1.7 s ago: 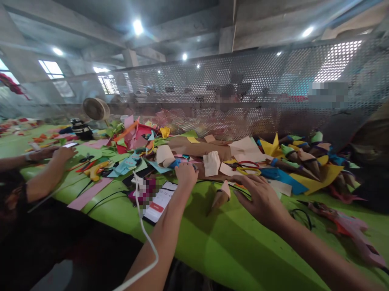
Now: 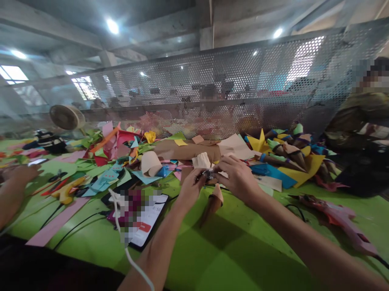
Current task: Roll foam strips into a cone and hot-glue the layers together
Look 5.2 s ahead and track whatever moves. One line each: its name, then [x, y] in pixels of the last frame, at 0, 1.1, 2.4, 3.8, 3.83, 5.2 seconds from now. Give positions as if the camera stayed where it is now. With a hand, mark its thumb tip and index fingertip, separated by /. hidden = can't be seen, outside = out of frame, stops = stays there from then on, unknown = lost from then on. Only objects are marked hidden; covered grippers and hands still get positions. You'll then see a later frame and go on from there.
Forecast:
left hand: [207, 174]/[210, 173] [207, 177]/[209, 176] [209, 173]/[208, 174] [196, 173]/[198, 168] [200, 172]/[202, 167] [207, 171]/[207, 175]

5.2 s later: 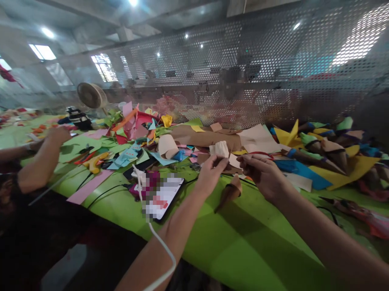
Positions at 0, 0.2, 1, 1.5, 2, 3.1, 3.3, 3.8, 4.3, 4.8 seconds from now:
left hand: [229, 159]/[228, 164] [230, 157]/[225, 164] [232, 159]/[229, 166] [233, 160]/[231, 166] [234, 161]/[232, 168] [238, 163]/[234, 165] [239, 164]/[235, 165] [203, 150]/[214, 144] [197, 154]/[209, 146] [193, 155]/[205, 146]
right hand: [243, 158]/[241, 160] [244, 157]/[242, 161] [230, 169]/[232, 163] [235, 167]/[232, 164] [234, 166]/[231, 165] [239, 160]/[235, 160] [238, 161]/[236, 160] [217, 187]/[209, 169] [212, 211]/[209, 175] [208, 221]/[206, 182]

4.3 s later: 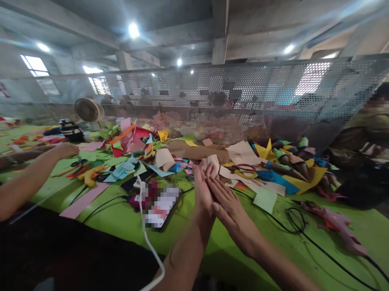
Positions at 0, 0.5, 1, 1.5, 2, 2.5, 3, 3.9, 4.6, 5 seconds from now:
brown foam cone with peach tip: [227, 194] [227, 194] [227, 194] [227, 194] [228, 195] [228, 190] [233, 191] [239, 191] stops
left hand: [194, 166]/[204, 158] [191, 166]/[201, 158] [193, 167]/[205, 160] [198, 169]/[213, 164] [230, 200]/[219, 187] [227, 202]/[222, 187] [233, 205]/[229, 192] [234, 193]/[230, 199] [228, 190]/[228, 192] [227, 192]/[230, 196]
right hand: [209, 210]/[206, 182] [207, 219]/[204, 188] [209, 213]/[204, 185] [215, 196]/[212, 193] [243, 188]/[243, 190] [238, 197]/[239, 198] [239, 198]/[238, 201] [237, 197]/[238, 201] [235, 201]/[243, 200] [237, 199]/[241, 198]

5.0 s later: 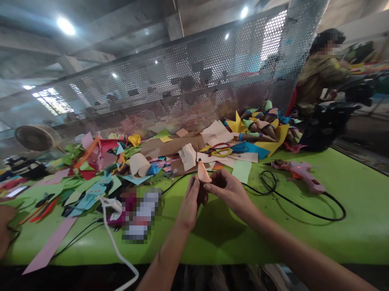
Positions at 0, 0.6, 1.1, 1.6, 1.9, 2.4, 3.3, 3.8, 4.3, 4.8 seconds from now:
brown foam cone with peach tip: [202, 179] [201, 181] [202, 181] [201, 181] [202, 181] [203, 180] [203, 179] [206, 177] [196, 173] [195, 172]
left hand: [197, 180]/[204, 181] [196, 177]/[206, 181] [197, 178]/[206, 181] [195, 177]/[207, 181] [197, 178]/[206, 181] [198, 180]/[202, 179] [200, 180]/[205, 179] [203, 181]/[206, 177] [199, 181]/[197, 172] [199, 180]/[194, 168]
right hand: [205, 185]/[212, 181] [208, 182]/[211, 179] [206, 183]/[212, 182] [209, 179]/[210, 180] [207, 181]/[210, 181] [207, 182]/[211, 181] [207, 182]/[212, 182] [207, 181]/[213, 181] [212, 193]/[210, 187] [206, 201]/[203, 194]

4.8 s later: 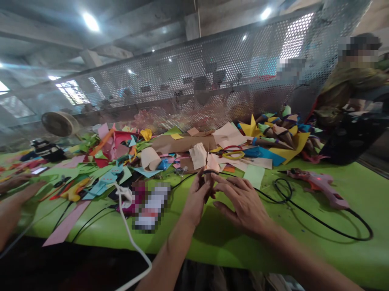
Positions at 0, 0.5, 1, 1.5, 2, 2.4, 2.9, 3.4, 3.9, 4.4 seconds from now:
left hand: [212, 179]/[206, 167] [215, 179]/[204, 165] [216, 180]/[203, 166] [217, 181]/[203, 166] [219, 184]/[204, 166] [213, 185]/[203, 166] [211, 188]/[206, 167] [212, 184]/[200, 167] [213, 181]/[200, 168] [213, 181]/[199, 167]

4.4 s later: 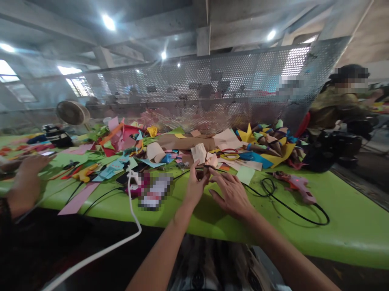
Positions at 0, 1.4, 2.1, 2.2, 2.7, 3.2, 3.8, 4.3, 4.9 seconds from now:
left hand: [211, 172]/[200, 161] [208, 171]/[201, 164] [208, 171]/[207, 171] stops

